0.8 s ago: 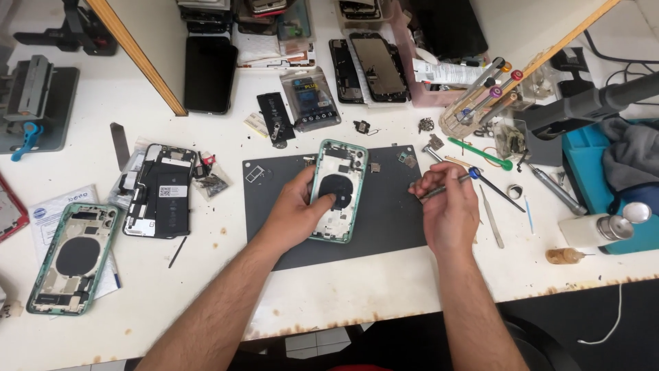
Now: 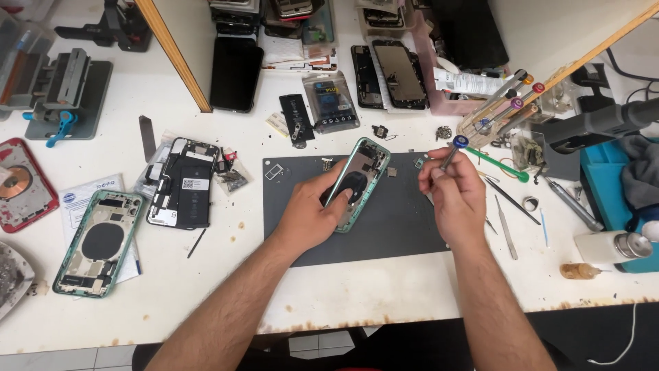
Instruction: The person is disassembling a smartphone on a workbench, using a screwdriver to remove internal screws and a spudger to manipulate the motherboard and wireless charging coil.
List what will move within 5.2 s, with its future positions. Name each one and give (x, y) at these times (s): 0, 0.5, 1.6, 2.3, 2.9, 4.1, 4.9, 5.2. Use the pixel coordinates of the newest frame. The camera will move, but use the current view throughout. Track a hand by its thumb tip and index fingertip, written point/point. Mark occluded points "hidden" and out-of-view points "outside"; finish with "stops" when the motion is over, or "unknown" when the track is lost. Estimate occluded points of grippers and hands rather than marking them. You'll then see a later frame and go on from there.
green phone housing: (356, 185) (358, 197) (360, 202) (342, 208) (339, 214) stops
blue-capped screwdriver: (449, 159) (413, 186) (400, 190) (492, 179) (513, 204) stops
metal tweezers: (507, 230) (507, 230) (507, 230) (505, 227) (504, 226) (617, 291) (488, 253) (487, 255)
small amber needle-tip bottle: (580, 271) (580, 271) (580, 271) (580, 271) (580, 271) (588, 265) (464, 239) (463, 243)
left hand: (347, 194)/(351, 161) (352, 202)/(354, 174) (358, 207)/(357, 184) (343, 205)/(356, 183) (347, 197)/(350, 186) (341, 204)/(359, 193) (347, 201)/(352, 189) (347, 200)/(352, 190)
right hand: (434, 174)/(426, 154) (391, 193)/(391, 176) (382, 200)/(385, 177) (490, 189)/(492, 175) (512, 242)/(514, 229) (577, 263)/(599, 270) (471, 239)/(465, 230) (467, 242)/(462, 236)

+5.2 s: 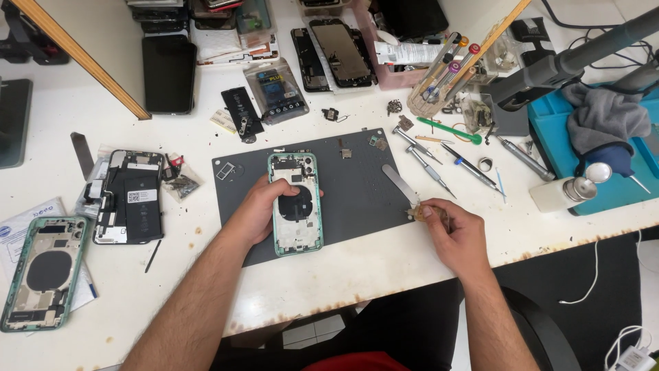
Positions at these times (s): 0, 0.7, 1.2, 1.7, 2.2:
metal tweezers: (448, 221) (451, 220) (512, 210) (521, 214) (485, 224)
small amber needle-tip bottle: (424, 212) (425, 210) (483, 194) (484, 201) (484, 200)
left hand: (300, 188)/(307, 176) (302, 188)/(308, 177) (296, 179)/(310, 174) (286, 179)/(314, 177) (292, 183)/(317, 183)
right hand: (428, 211)/(423, 206) (431, 208)/(425, 202) (481, 203)/(489, 182) (487, 205)/(511, 191) (505, 215)/(463, 211)

